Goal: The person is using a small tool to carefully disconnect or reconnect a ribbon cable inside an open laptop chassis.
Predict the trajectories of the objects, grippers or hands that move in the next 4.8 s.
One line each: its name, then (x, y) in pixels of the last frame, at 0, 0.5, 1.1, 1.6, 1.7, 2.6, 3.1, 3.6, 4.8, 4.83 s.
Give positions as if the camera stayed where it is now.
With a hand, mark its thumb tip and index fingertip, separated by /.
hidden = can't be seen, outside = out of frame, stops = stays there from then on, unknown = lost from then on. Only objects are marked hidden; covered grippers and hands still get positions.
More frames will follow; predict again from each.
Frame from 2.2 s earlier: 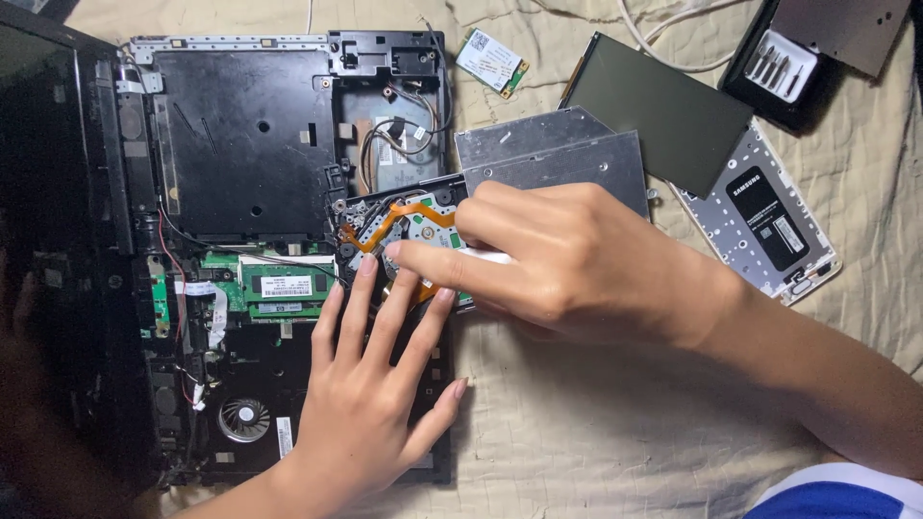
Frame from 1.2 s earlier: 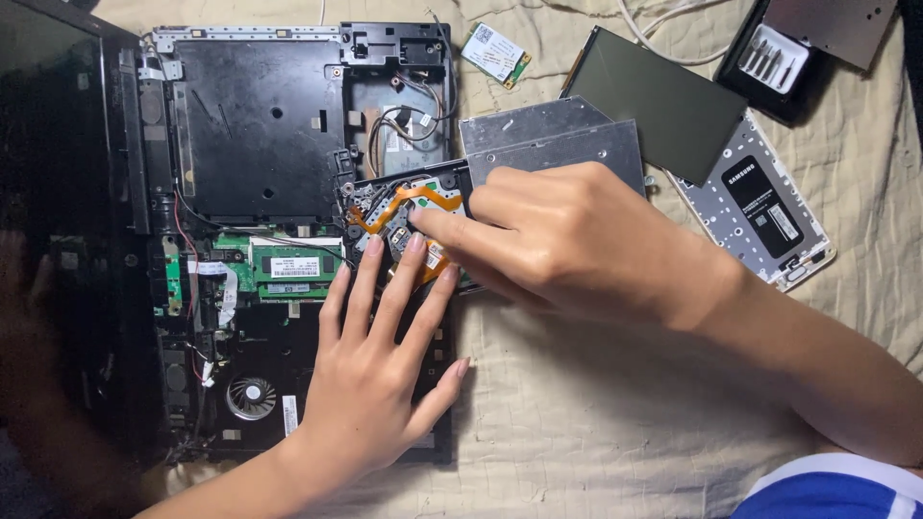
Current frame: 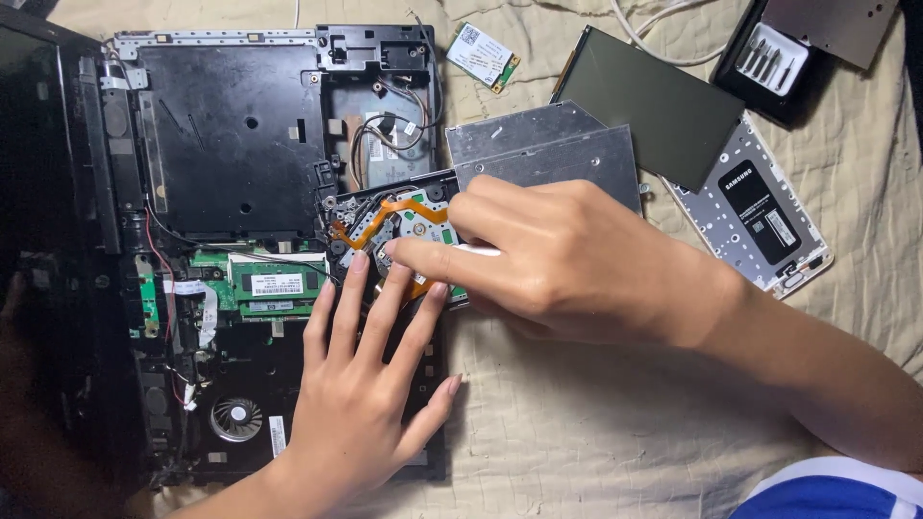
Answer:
right hand: (447, 276)/(400, 246) (451, 271)/(403, 236) (455, 260)/(407, 240) (464, 264)/(419, 241) (468, 261)/(422, 239) (456, 261)/(408, 241) (453, 270)/(404, 244) (438, 287)/(391, 247) (445, 284)/(394, 244) (442, 293)/(392, 243)

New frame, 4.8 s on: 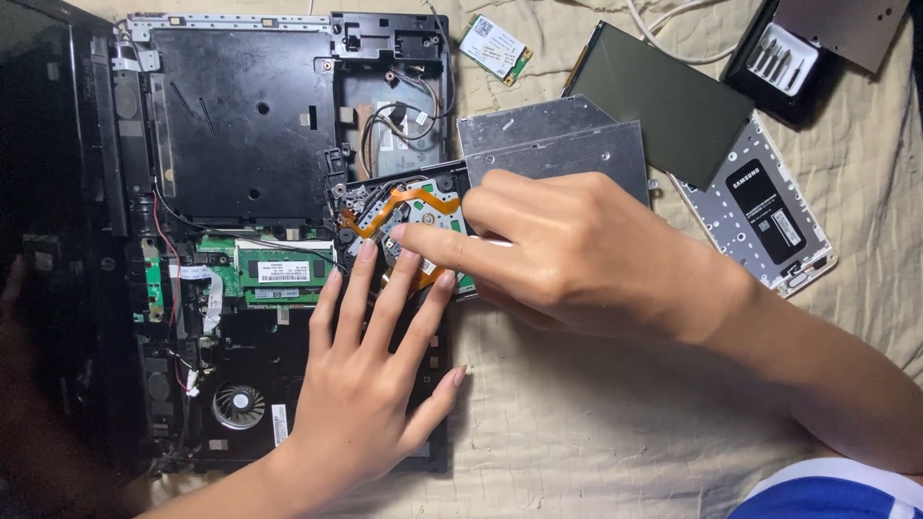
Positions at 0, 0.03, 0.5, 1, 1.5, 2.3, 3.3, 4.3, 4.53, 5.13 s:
right hand: (456, 274)/(407, 232) (453, 283)/(405, 231) (469, 255)/(442, 233) (465, 252)/(423, 229) (463, 253)/(428, 229) (474, 255)/(436, 232) (474, 258)/(441, 230) (477, 251)/(436, 229) (471, 251)/(432, 228) (469, 258)/(436, 228)

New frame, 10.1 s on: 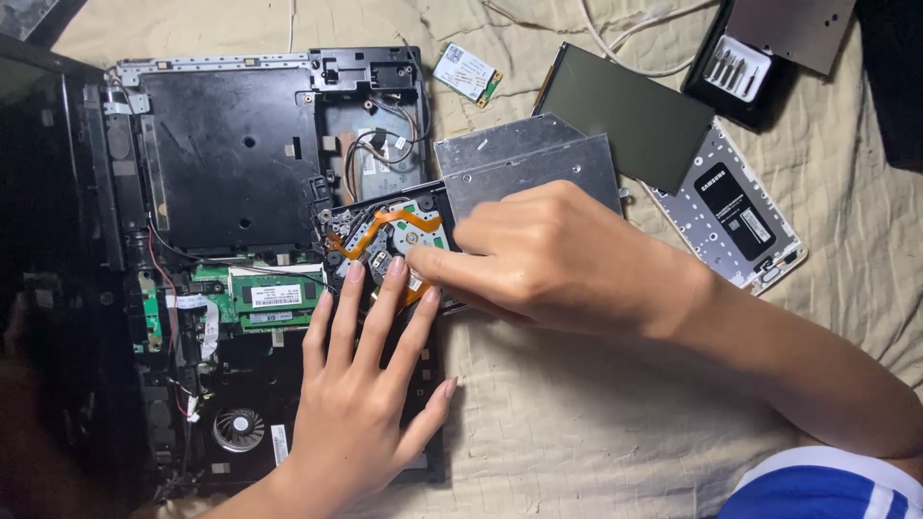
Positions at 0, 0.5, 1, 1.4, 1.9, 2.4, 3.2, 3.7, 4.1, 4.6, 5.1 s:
right hand: (452, 271)/(416, 247) (447, 279)/(406, 251) (448, 271)/(397, 251) (456, 267)/(423, 247) (461, 261)/(412, 240) (455, 267)/(405, 245) (463, 265)/(409, 241) stops

